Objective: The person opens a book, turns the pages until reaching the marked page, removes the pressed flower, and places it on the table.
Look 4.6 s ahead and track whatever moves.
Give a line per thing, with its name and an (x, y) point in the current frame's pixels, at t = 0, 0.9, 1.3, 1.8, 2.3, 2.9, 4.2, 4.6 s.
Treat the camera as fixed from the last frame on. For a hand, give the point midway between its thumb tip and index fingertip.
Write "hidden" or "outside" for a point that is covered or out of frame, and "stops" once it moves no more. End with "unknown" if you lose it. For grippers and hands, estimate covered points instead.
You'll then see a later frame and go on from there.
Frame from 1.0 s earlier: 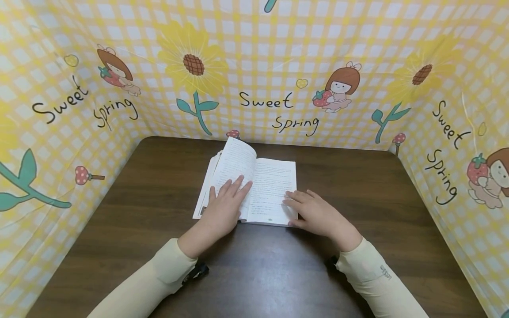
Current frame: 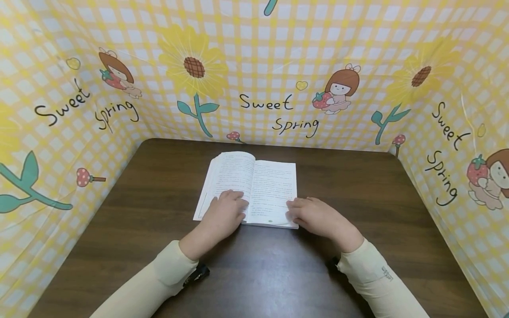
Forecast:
left hand: (238, 209) (249, 218) (246, 216) (243, 203) (236, 191) (238, 203) (235, 205) (244, 210)
right hand: (286, 218) (282, 202) (281, 198) (285, 194) (282, 205) (278, 215) (285, 216) (281, 211)

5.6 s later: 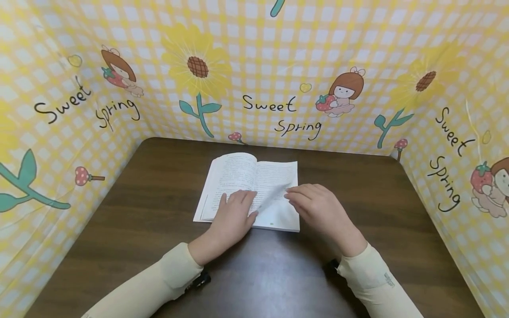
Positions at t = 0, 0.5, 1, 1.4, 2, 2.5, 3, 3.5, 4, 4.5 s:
left hand: (248, 202) (240, 194) (233, 200) (232, 208) (234, 212) (236, 211) (245, 218) (245, 219) (240, 198) (236, 195)
right hand: (280, 199) (283, 209) (279, 219) (278, 223) (280, 222) (286, 219) (283, 209) (279, 204) (285, 190) (284, 199)

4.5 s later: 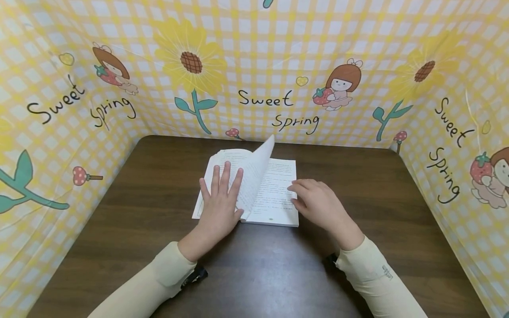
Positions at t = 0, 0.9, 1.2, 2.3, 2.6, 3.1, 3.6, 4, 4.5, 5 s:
left hand: (234, 191) (232, 207) (232, 208) (239, 212) (240, 215) (239, 209) (229, 188) (233, 191) (235, 198) (232, 206)
right hand: (282, 194) (276, 215) (280, 217) (284, 202) (283, 199) (279, 192) (284, 195) (281, 208) (278, 213) (280, 215)

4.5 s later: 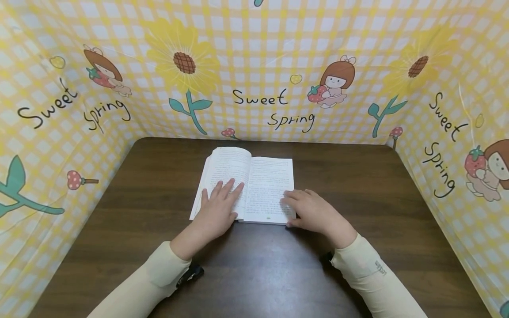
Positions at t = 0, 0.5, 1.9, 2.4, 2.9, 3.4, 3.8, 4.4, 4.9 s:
left hand: (232, 198) (229, 206) (237, 215) (235, 210) (228, 190) (232, 194) (230, 200) (228, 206) (230, 207)
right hand: (276, 212) (277, 214) (276, 199) (271, 195) (275, 193) (279, 201) (282, 202) (279, 208) (275, 210)

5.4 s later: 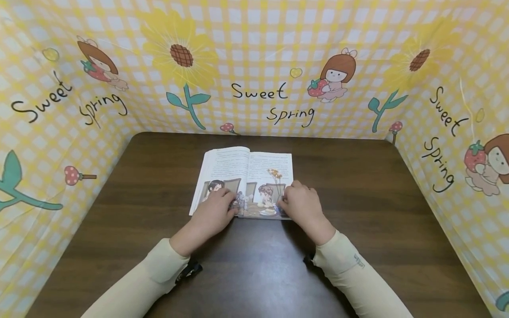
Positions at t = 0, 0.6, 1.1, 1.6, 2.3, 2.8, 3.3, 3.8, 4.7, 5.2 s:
pressed orange flower sprig: (277, 180) (278, 179) (278, 176) (276, 176) (274, 179) (274, 179) (274, 178) (284, 168) (313, 161) (320, 169)
right hand: (275, 203) (277, 200) (279, 197) (280, 194) (285, 192) (285, 193) (286, 189) (293, 182) (320, 176) (328, 182)

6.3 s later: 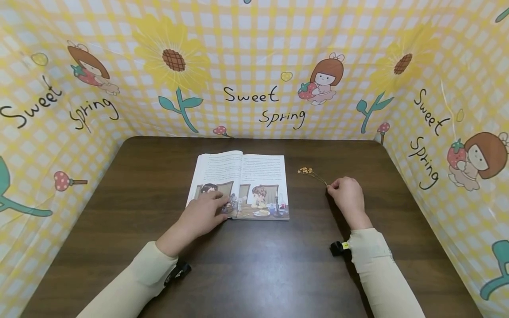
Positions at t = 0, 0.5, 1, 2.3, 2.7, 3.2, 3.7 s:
left hand: (222, 206) (222, 207) (220, 207) (219, 206) (216, 206) (211, 204) (209, 204)
right hand: (320, 188) (320, 187) (319, 182) (278, 201) (277, 206) unknown

